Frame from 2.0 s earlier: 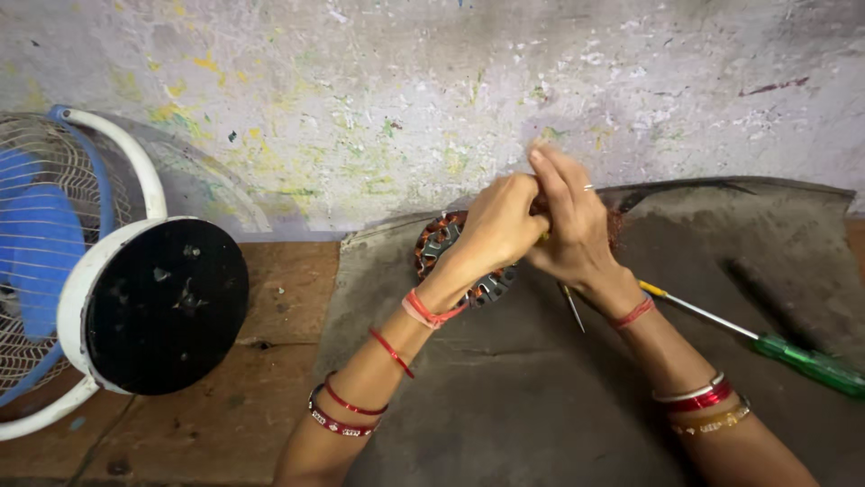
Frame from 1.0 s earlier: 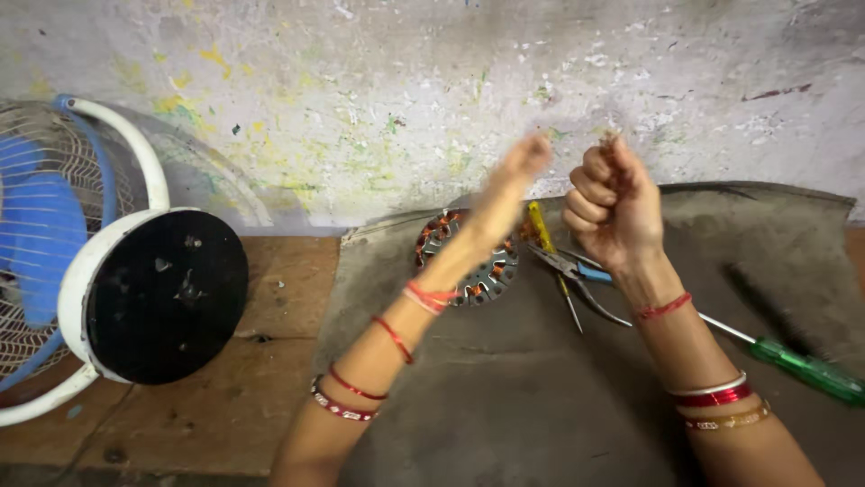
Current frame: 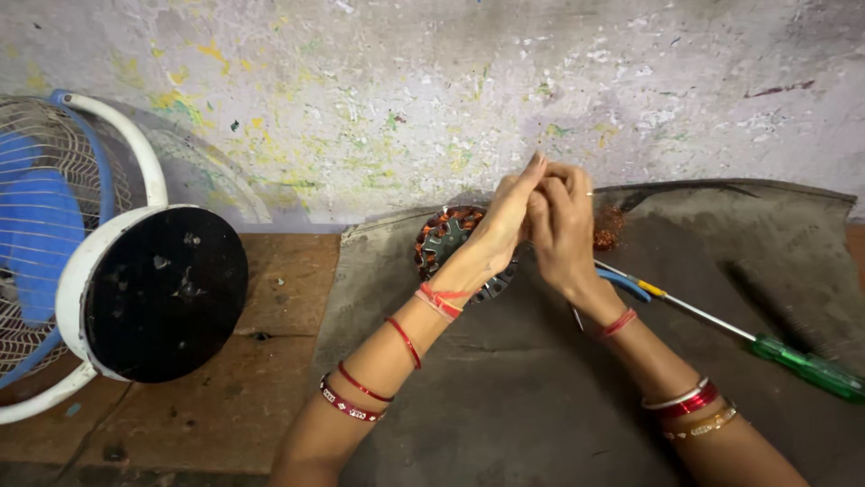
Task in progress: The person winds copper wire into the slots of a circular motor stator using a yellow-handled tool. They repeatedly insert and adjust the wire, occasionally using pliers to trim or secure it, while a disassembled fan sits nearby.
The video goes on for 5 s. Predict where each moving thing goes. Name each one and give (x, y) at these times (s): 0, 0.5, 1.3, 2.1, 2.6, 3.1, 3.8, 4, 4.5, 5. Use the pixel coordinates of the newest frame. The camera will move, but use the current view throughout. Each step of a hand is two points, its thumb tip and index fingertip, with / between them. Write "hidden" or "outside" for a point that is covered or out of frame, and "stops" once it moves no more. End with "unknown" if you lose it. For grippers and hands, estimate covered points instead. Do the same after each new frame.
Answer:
small coil of thin copper wire: (554, 202) (532, 212) (548, 232) hidden hidden (569, 213) (566, 226) (565, 229) (562, 238) (571, 235)
left hand: (533, 161)/(557, 187) (538, 176)/(540, 193) (507, 155)/(579, 190) (550, 199)/(536, 156) (564, 226)/(562, 220) (552, 224)/(551, 219) (514, 199)/(503, 172) (511, 228)/(508, 214) (495, 248)/(503, 223) (503, 248)/(509, 225)
right hand: (535, 197)/(534, 182) (530, 234)/(574, 148) (519, 224)/(533, 189) (586, 168)/(588, 214) (563, 198)/(569, 202) (583, 170)/(540, 189) (605, 164)/(588, 205) (582, 163)/(587, 213) (533, 257)/(530, 249) (537, 228)/(534, 226)

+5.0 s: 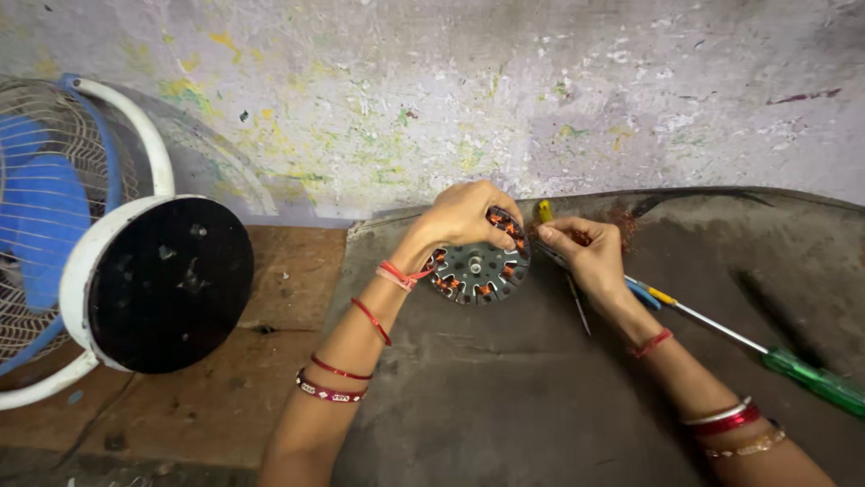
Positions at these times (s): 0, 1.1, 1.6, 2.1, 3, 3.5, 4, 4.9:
small coil of thin copper wire: (578, 238) (567, 245) (567, 242) (577, 239) (562, 250) (565, 240) (573, 241) (557, 251)
right hand: (544, 230)/(540, 227) (541, 250)/(535, 243) (538, 237)/(540, 233) (540, 234)/(539, 234) (535, 246)/(537, 238) (536, 233)/(542, 227) (537, 233)/(538, 228) (541, 255)/(536, 242)

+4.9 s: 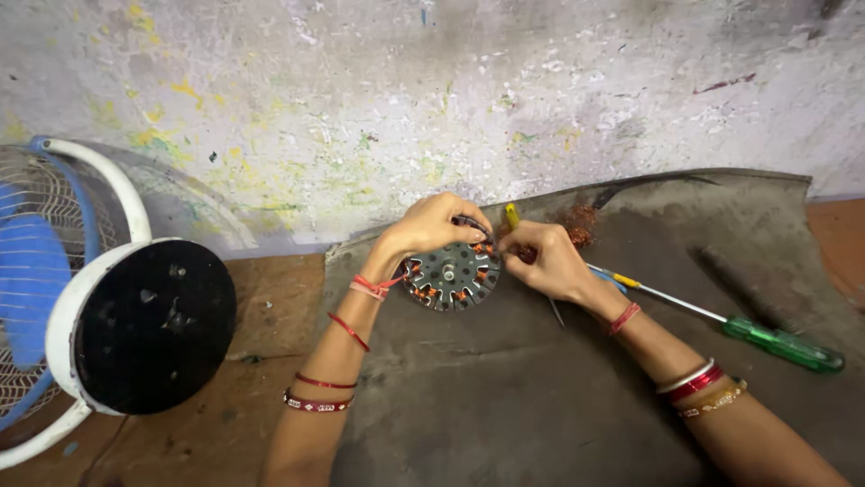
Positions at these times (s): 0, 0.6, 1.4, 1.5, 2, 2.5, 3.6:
small coil of thin copper wire: (524, 253) (531, 250) (502, 240) (503, 237) (522, 261) (537, 237) (533, 245)
right hand: (510, 258)/(504, 247) (502, 245)/(504, 242) (515, 239)/(508, 249) (516, 235)/(512, 245) (508, 263)/(503, 253) (506, 236)/(502, 234) (505, 244)/(509, 241)

